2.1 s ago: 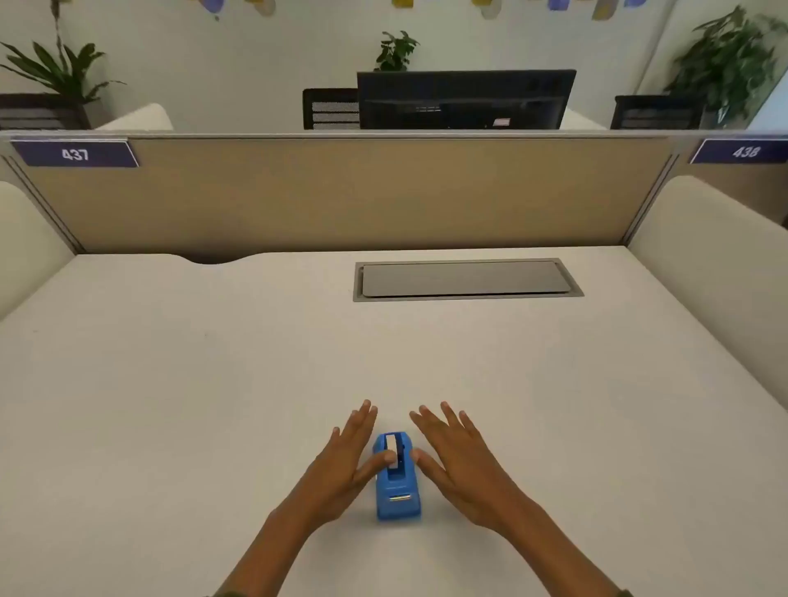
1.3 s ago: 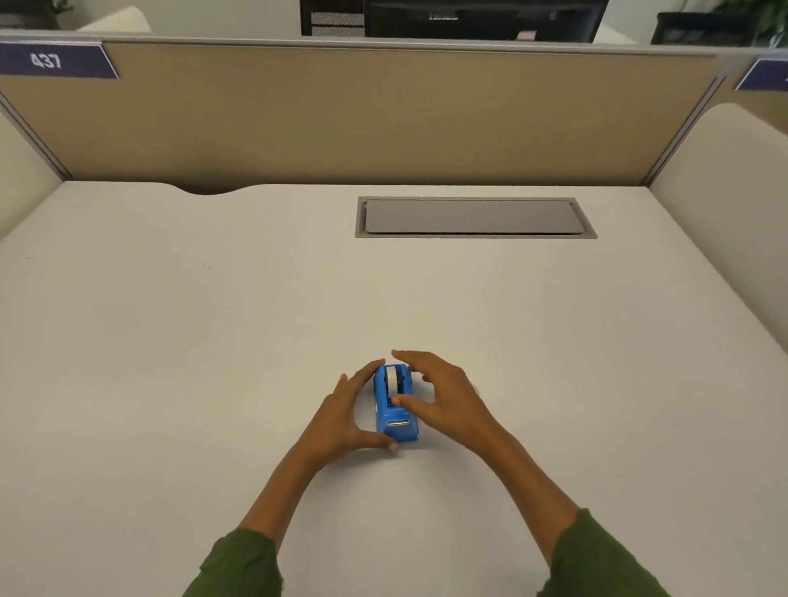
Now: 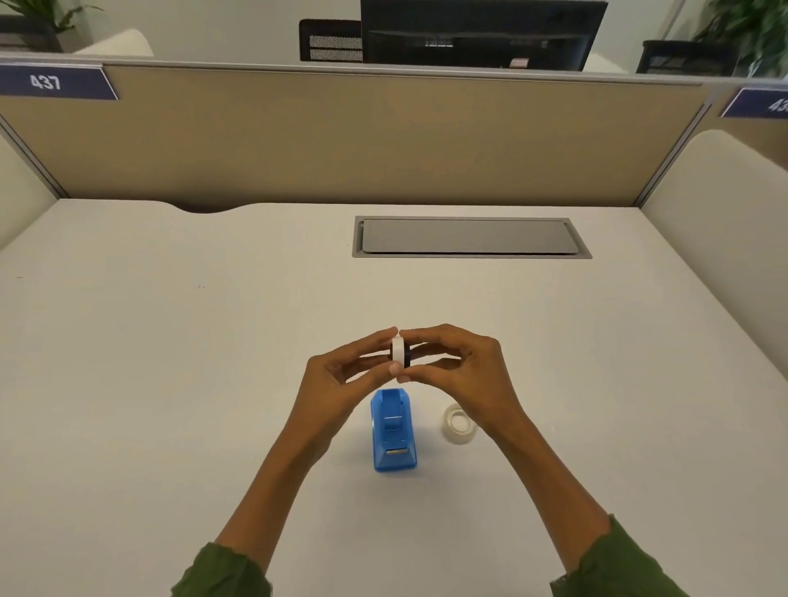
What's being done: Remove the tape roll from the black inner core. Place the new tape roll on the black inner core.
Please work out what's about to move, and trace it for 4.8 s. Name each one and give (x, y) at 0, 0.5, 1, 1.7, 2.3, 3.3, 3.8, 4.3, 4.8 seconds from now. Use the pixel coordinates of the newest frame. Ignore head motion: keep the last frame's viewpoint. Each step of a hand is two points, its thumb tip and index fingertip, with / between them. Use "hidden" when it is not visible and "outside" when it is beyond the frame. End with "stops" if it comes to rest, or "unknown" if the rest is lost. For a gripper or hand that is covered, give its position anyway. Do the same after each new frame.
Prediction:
thin white tape roll: (398, 352) (405, 350) (413, 341) (378, 348) hidden (380, 346) stops
black inner core: (405, 354) (409, 350) (422, 339) (435, 338) (419, 345) (419, 371) (425, 363) stops
thick cream tape roll: (459, 423) (459, 423) (459, 423) (459, 423) (459, 423) (451, 378) (441, 363) (438, 364) (423, 366)
left hand: (401, 367)/(398, 331) (409, 371)/(405, 331) (416, 356)/(414, 322) (391, 356)/(379, 330) (421, 366)/(420, 333) (417, 380)/(414, 356) (421, 370)/(419, 345) (425, 378)/(432, 358) (413, 375)/(414, 350)
right hand: (398, 371)/(400, 334) (415, 362)/(413, 334) (422, 356)/(424, 324) (440, 346)/(444, 319) (428, 351)/(435, 320) (448, 358)/(443, 350) (423, 396)/(424, 352) (425, 392)/(423, 367) (432, 381)/(424, 340)

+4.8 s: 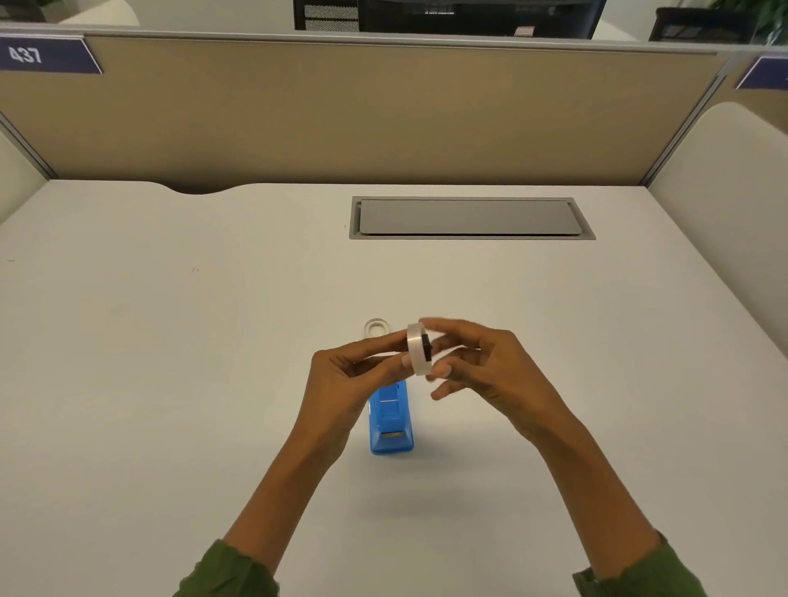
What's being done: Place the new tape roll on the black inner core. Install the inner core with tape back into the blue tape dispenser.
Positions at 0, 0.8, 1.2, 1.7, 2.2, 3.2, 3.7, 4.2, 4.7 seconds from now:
black inner core: (425, 348) (398, 360) (394, 376) (388, 384) stops
thick cream tape roll: (417, 350) (392, 360) (393, 376) (387, 385) stops
left hand: (407, 358)/(409, 333) (385, 365)/(386, 342) (390, 424)/(376, 356) (393, 401)/(389, 363) (388, 399)/(387, 364) (373, 401)/(377, 366) (386, 412)/(381, 369) (394, 408)/(383, 365) (392, 394)/(386, 364)
right hand: (427, 364)/(420, 323) (404, 369)/(403, 349) (394, 385)/(394, 365) (387, 396)/(390, 374) (389, 396)/(392, 377) (386, 417)/(383, 367) (388, 402)/(388, 368) (389, 380)/(387, 366) (397, 388)/(390, 376)

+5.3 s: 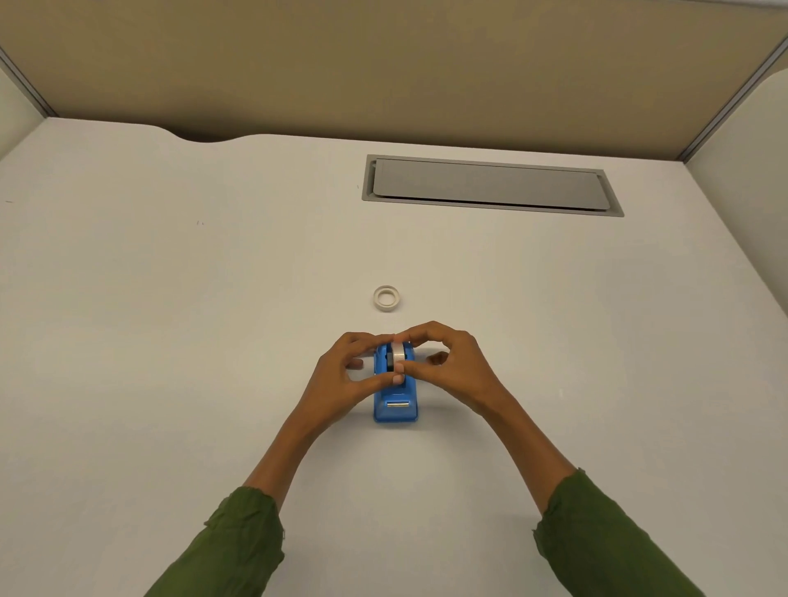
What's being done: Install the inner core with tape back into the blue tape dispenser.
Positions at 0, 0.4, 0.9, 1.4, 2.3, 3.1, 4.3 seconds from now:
right hand: (396, 363)/(398, 341) (398, 339)/(400, 337) (400, 363)/(399, 340) (399, 356)/(399, 341) (400, 348)/(400, 343) (410, 362)/(405, 355) (399, 374)/(397, 327)

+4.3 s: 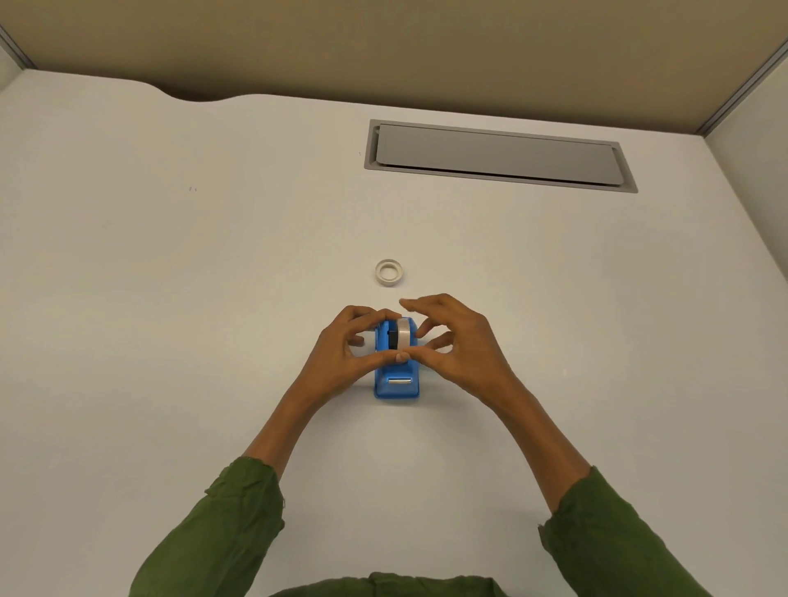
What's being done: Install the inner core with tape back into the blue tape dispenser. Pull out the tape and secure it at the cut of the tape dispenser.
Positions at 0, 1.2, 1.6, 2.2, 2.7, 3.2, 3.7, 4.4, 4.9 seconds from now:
black inner core: (394, 337) (390, 318) (408, 330) (404, 332) (396, 333) stops
thick cream tape roll: (404, 335) (394, 318) (398, 331) stops
left hand: (406, 353)/(399, 311) (374, 309)/(382, 295) (379, 319)/(383, 278) (395, 355)/(384, 304) (396, 346)/(389, 306) (396, 350)/(389, 309) stops
right hand: (401, 350)/(400, 302) (397, 345)/(405, 304) (391, 352)/(395, 301) (391, 349)/(394, 309) (391, 354)/(395, 302) (395, 343)/(397, 315) (393, 326)/(395, 318) (396, 312)/(399, 315) (395, 311)/(398, 313)

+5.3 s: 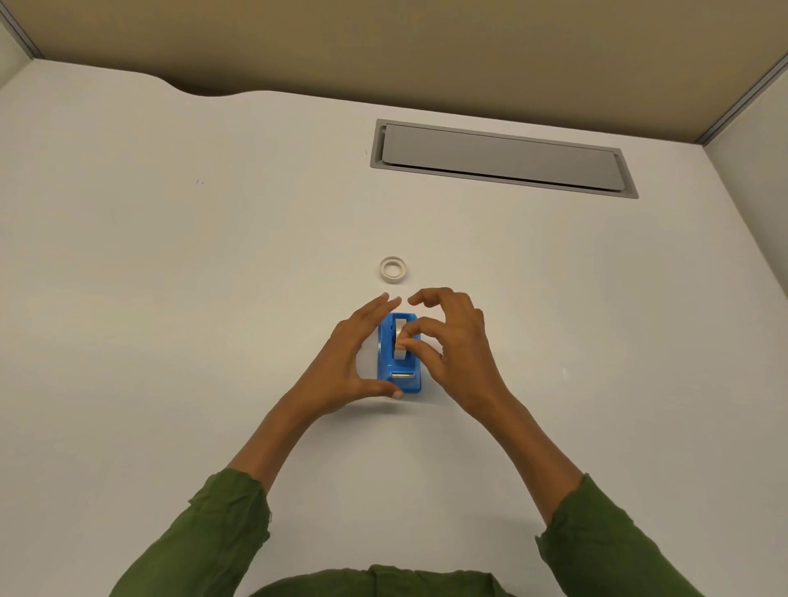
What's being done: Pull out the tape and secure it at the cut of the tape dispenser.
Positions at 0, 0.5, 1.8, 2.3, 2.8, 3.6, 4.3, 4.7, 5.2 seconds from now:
left hand: (410, 391)/(398, 301) (411, 342)/(401, 298) (406, 346)/(397, 306) (408, 351)/(402, 307) (409, 347)/(412, 307) (403, 346)/(418, 309) (407, 351)/(415, 312) (396, 347)/(414, 312) (393, 342)/(398, 300)
right hand: (403, 341)/(403, 340) (409, 307)/(405, 309) (404, 307)/(404, 310) (409, 324)/(407, 319) (407, 335)/(406, 333) (405, 348)/(408, 345) (409, 354)/(410, 347) (410, 369)/(412, 361) (409, 365)/(412, 361)

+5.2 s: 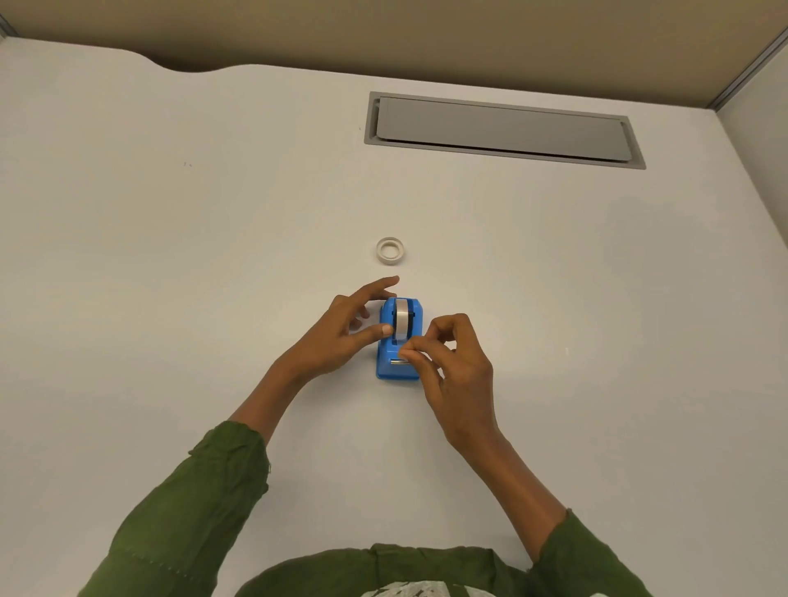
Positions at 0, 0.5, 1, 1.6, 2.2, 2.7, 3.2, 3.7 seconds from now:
left hand: (391, 324)/(395, 281) (402, 376)/(400, 285) (409, 370)/(394, 277) (407, 366)/(390, 277) (406, 367)/(391, 279) (406, 365)/(390, 279) (407, 369)/(396, 281) (401, 365)/(389, 276)
right hand: (407, 348)/(411, 343) (410, 352)/(415, 345) (415, 351)/(420, 345) (411, 361)/(420, 353) (417, 360)/(421, 352) (421, 360)/(418, 355) (434, 368)/(439, 351) (425, 363)/(430, 334)

